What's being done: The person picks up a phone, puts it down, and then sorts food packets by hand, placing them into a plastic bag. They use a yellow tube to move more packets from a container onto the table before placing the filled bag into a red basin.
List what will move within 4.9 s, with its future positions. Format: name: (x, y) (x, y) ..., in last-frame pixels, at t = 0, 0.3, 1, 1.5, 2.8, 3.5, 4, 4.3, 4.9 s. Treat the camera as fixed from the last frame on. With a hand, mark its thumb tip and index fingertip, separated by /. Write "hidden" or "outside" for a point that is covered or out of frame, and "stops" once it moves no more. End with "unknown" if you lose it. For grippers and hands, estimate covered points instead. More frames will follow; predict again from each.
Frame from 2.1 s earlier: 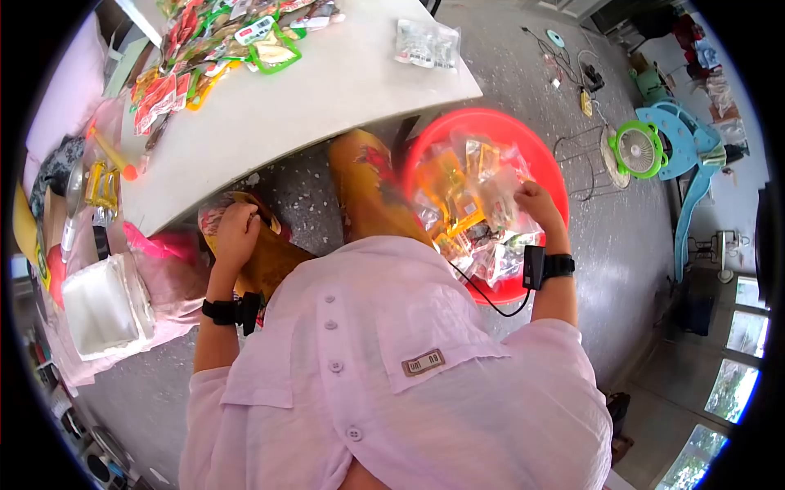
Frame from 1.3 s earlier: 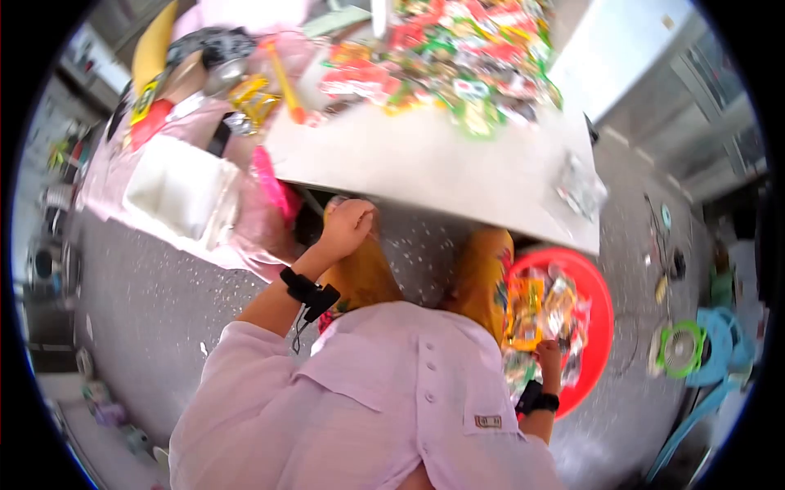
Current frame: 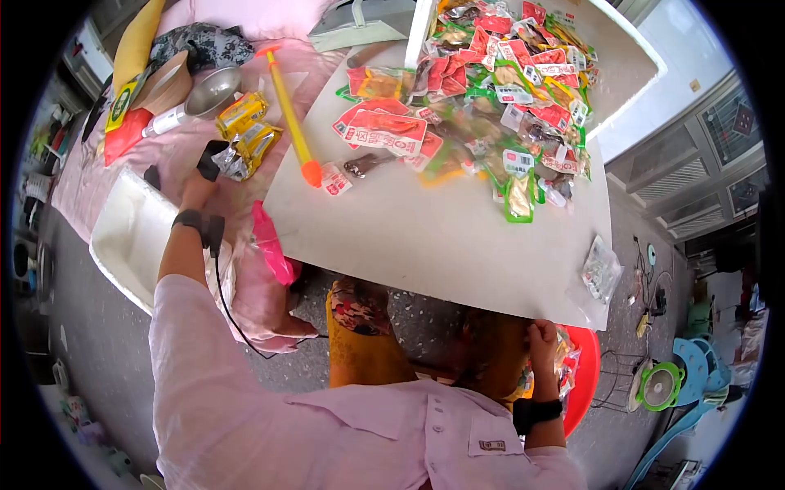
black smartphone: (212, 159) (212, 158) (220, 179) (221, 173) (206, 151) (217, 201) stops
clear plastic bag: hidden hidden hidden hidden hidden hidden hidden (230, 244) (473, 287)
left hand: (213, 186)/(201, 176) (220, 183)/(203, 172) (237, 183)/(217, 173) (234, 168)/(211, 164) (225, 156)/(184, 149) (166, 239)/(150, 233) (157, 253)/(158, 257) (206, 243)/(210, 239) (459, 264)/(450, 267)
right hand: (532, 327)/(533, 325) (532, 327)/(533, 326) (532, 327)/(533, 327) (531, 328)/(533, 328) (533, 327)/(534, 328) (533, 327)/(534, 325) (534, 329)/(535, 327) (536, 330)/(537, 328) (497, 288)/(490, 288)

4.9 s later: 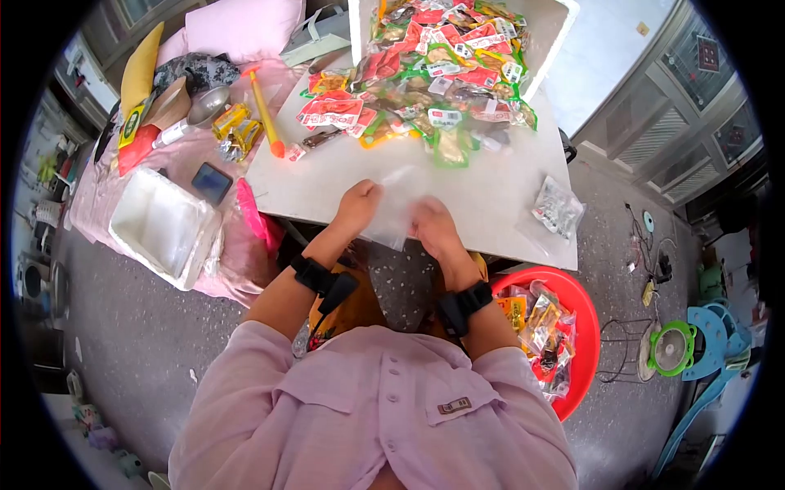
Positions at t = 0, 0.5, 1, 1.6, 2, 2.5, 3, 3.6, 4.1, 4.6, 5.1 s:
clear plastic bag: (395, 208) (402, 217) (387, 207) (418, 186) (351, 155) (375, 172) (375, 174) (384, 188) (396, 186) (390, 196) (384, 193)
green snack packet: (449, 140) (449, 140) (449, 140) (449, 140) (449, 140) (450, 137) (458, 144) (458, 210) (454, 215) (423, 211) (397, 185)
left hand: (379, 190)/(376, 196) (412, 230)/(405, 218) (369, 198)/(368, 193) (409, 210)/(410, 205) (362, 201)/(362, 196) (399, 205)/(396, 201) (402, 206)/(398, 203) (411, 204)/(408, 203) (422, 216)/(419, 214) (432, 222)/(429, 220) (423, 209)/(419, 204)
right hand: (413, 204)/(409, 207) (417, 207)/(411, 211) (406, 186)/(399, 192) (420, 193)/(414, 188) (358, 171)/(349, 165) (439, 169)/(445, 161) (460, 160)/(461, 150) (484, 214)/(481, 218) (475, 217)/(471, 217) (446, 220)/(444, 222) (460, 214)/(461, 207)

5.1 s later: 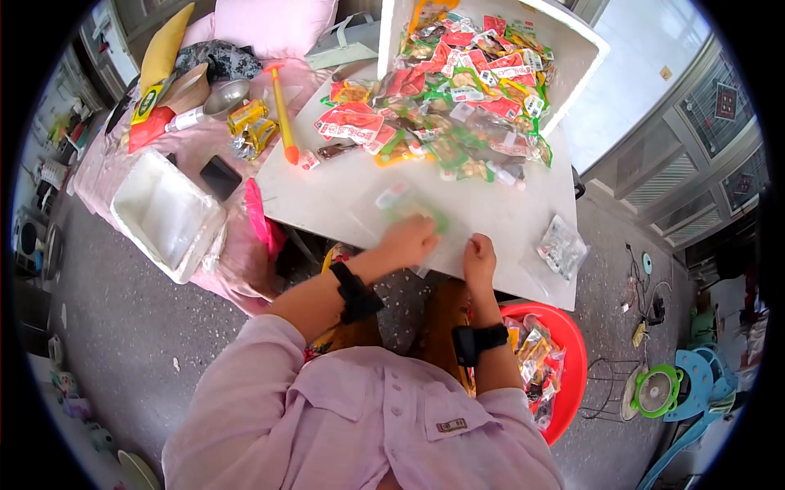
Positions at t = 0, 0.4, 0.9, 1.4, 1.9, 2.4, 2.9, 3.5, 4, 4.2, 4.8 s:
clear plastic bag: (399, 220) (415, 230) (415, 230) (415, 230) (415, 230) (415, 230) (413, 226) (408, 225) (417, 233) (413, 229) (408, 228)
green snack packet: hidden hidden (404, 119) (441, 218) (474, 271) (453, 275) (488, 267) (468, 267) (430, 241) (426, 239) (405, 231)
left hand: (432, 238)/(429, 232) (390, 156)/(389, 145) (393, 127)/(394, 126) (407, 201)/(413, 196) (436, 262)/(434, 241) (451, 274)/(458, 264) (439, 261)/(435, 237) (429, 251)/(428, 249) (448, 267)/(444, 264) (440, 267)/(436, 266) (430, 260)/(428, 251)
right hand: (468, 246)/(469, 239) (472, 250)/(475, 243) (473, 252)/(475, 244) (477, 251)/(470, 242) (492, 285)/(493, 275) (497, 303)/(494, 282) (498, 286)/(501, 274) (482, 283)/(482, 272) (450, 258)/(446, 255) (451, 259)/(448, 260) (468, 250)/(467, 244)

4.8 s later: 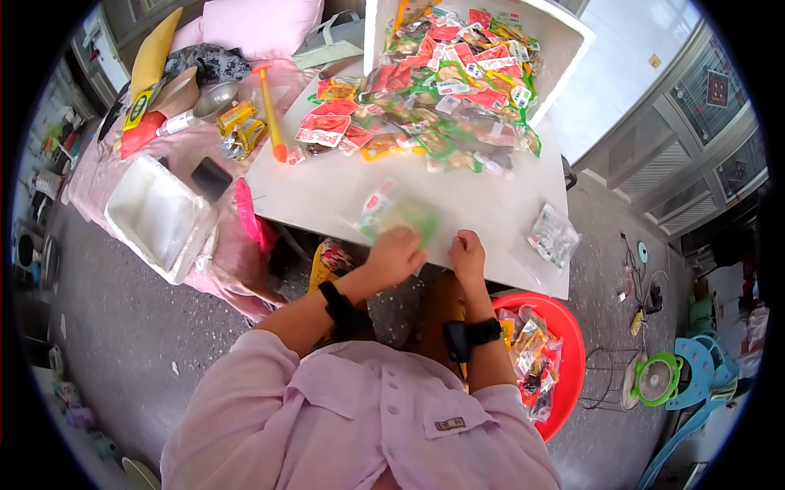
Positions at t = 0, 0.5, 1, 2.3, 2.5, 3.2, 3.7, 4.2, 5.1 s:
yellow tube with orange ends: (270, 110) (269, 106) (272, 110) (379, 157) (382, 167) (412, 183) (434, 182) (463, 171) (515, 179)
left hand: (418, 251)/(416, 242) (290, 153)/(277, 138) (288, 138)/(287, 143) (359, 282)/(358, 269) (336, 279)/(335, 271) (334, 264)/(331, 254) stops
right hand: (456, 240)/(456, 235) (462, 241)/(462, 236) (462, 240)/(463, 237) (399, 218)/(402, 197) (410, 229)/(410, 204) (458, 305)/(465, 275) (474, 272)/(480, 245) (483, 262)/(492, 237) (516, 262)/(526, 242)

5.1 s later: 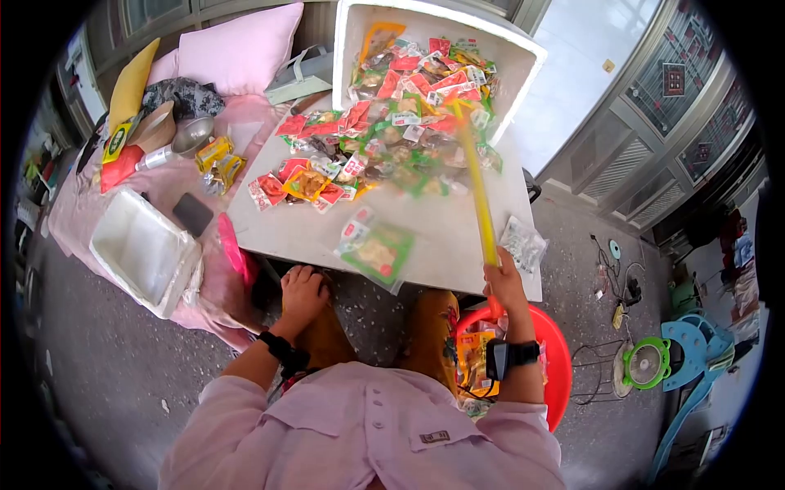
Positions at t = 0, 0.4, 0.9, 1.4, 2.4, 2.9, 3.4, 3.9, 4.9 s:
yellow tube with orange ends: (478, 196) (468, 239) (493, 197) (495, 240) (470, 228) (475, 206) (444, 209) (458, 223) (235, 166)
large red snack packet: (439, 124) (423, 140) (419, 201) stops
left hand: (323, 289)/(319, 279) (321, 290)/(317, 281) (321, 290)/(318, 280) (321, 290)/(318, 281) (322, 289)/(318, 280) (324, 289)/(321, 280) (321, 288)/(317, 279) (334, 295)/(331, 284) (245, 181)/(237, 175)
right hand: (487, 271)/(494, 251) (483, 342)/(491, 320) (493, 272)/(502, 254) (500, 331)/(504, 312) (479, 304)/(483, 282) (488, 297)/(493, 273) (472, 294)/(475, 272) (465, 331)/(470, 303) (432, 272)/(432, 264)

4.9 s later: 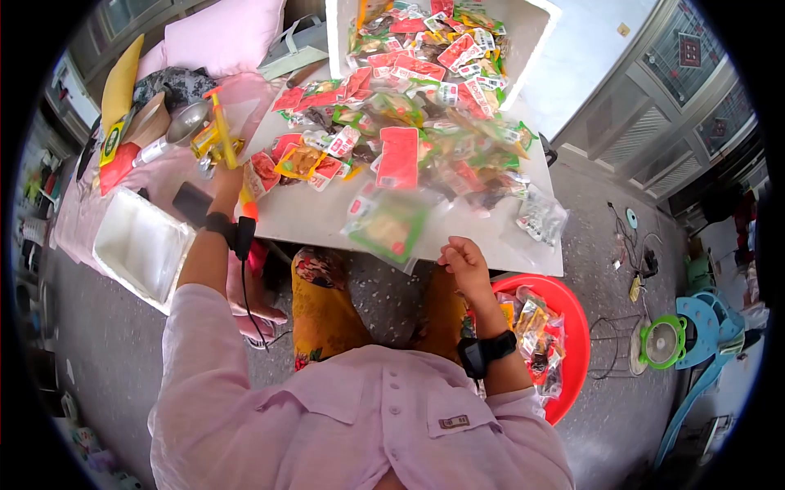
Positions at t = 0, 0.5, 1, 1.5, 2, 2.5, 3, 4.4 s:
clear plastic bag: (388, 225) (388, 225) (388, 225) (388, 225) (388, 225) (388, 225) (389, 233) (393, 241)
green snack packet: hidden hidden (398, 116) (418, 201) (431, 258) (440, 281) (464, 273) (414, 250)
left hand: (241, 164)/(232, 158) (376, 164)/(372, 151) (386, 113)/(387, 101) (391, 167)/(395, 156) (406, 239)/(411, 230) (440, 270)/(440, 254) (442, 264)/(437, 252) (413, 267)/(410, 267)
right hand: (447, 250)/(447, 240) (464, 224)/(463, 216) (455, 228)/(454, 220) (461, 231)/(456, 223) (467, 251)/(464, 248) (467, 278)/(462, 264) (480, 287)/(480, 282) (430, 267)/(425, 260)

